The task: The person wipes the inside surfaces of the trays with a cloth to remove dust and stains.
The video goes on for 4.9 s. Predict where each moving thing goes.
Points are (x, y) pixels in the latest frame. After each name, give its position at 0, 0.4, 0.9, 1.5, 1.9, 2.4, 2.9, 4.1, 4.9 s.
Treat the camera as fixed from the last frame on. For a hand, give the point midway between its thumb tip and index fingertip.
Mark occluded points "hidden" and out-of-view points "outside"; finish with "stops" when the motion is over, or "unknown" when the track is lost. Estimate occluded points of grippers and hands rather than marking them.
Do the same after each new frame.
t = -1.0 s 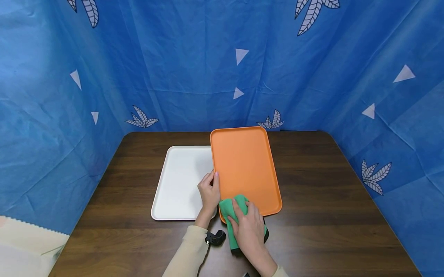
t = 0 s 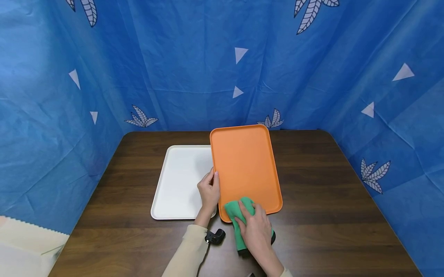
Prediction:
orange tray: (245, 171) (245, 171) (246, 171) (246, 172) (245, 173) (248, 174) (251, 177) stops
green cloth: (242, 219) (249, 219) (262, 217) (272, 212) (284, 199) (293, 192) (293, 194) hidden (289, 197)
left hand: (215, 170) (215, 171) (216, 170) (217, 171) (217, 169) (221, 166) (225, 167) (230, 171) (179, 164)
right hand: (236, 212) (245, 210) (258, 207) (269, 202) (281, 189) (294, 183) (294, 184) unknown

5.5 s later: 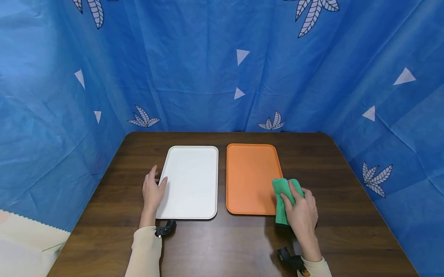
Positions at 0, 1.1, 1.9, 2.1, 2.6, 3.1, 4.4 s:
white tray: (189, 182) (190, 182) (193, 181) (194, 182) (196, 176) (202, 171) (229, 166)
green cloth: (287, 199) (283, 200) (282, 200) (282, 200) (281, 199) (281, 197) (271, 178)
left hand: (158, 173) (158, 181) (160, 180) (162, 179) (164, 174) (170, 169) (198, 163)
right hand: (288, 190) (284, 191) (283, 191) (282, 191) (282, 190) (282, 188) (271, 167)

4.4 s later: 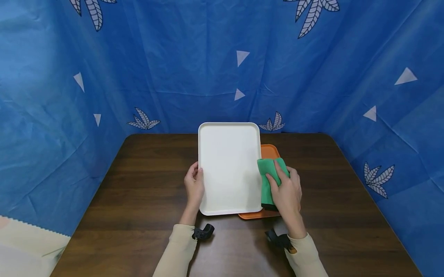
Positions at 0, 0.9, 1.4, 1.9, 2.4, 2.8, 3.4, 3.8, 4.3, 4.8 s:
green cloth: (273, 180) (258, 157) (250, 144) (244, 142) (225, 143) (218, 145) (232, 145) (244, 147) (249, 148) (240, 149)
right hand: (272, 169) (257, 145) (248, 132) (240, 130) (219, 132) (212, 134) (227, 133) (240, 134) (247, 135) (236, 137)

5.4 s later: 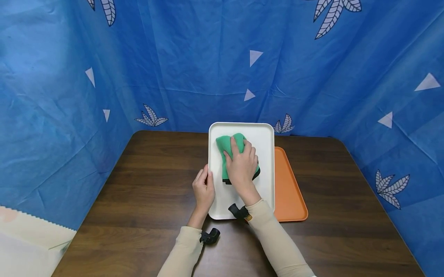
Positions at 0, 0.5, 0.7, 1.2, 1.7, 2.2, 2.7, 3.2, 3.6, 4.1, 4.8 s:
green cloth: (232, 155) (226, 159) (228, 159) (238, 159) (253, 160) (258, 160) (246, 164) (227, 167) (228, 168) (238, 167) (260, 170)
right hand: (227, 144) (219, 148) (221, 148) (233, 148) (251, 147) (258, 148) (243, 151) (222, 156) (222, 157) (233, 157) (259, 157)

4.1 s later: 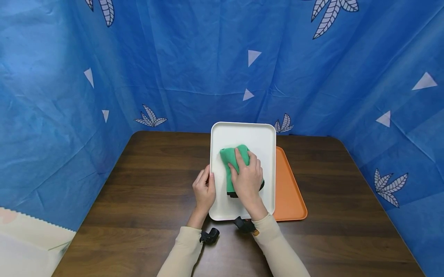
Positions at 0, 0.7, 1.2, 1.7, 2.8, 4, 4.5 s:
green cloth: (237, 167) (259, 169) (254, 170) (236, 171) (238, 174) (256, 175) (243, 175)
right hand: (232, 157) (258, 157) (253, 157) (232, 159) (233, 163) (255, 163) (240, 164)

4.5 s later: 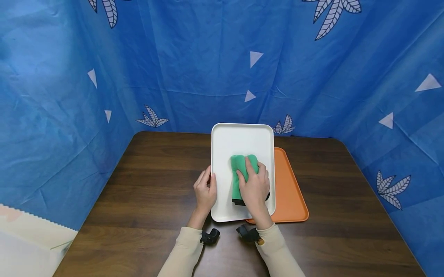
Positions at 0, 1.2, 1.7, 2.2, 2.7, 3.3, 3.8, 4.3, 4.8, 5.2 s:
green cloth: (245, 176) (236, 179) (252, 181) (259, 182) (254, 183) (233, 185) (228, 186) (236, 187) (250, 188) (259, 189)
right hand: (241, 165) (230, 169) (248, 170) (258, 170) (252, 172) (228, 175) (222, 177) (231, 178) (247, 178) (256, 177)

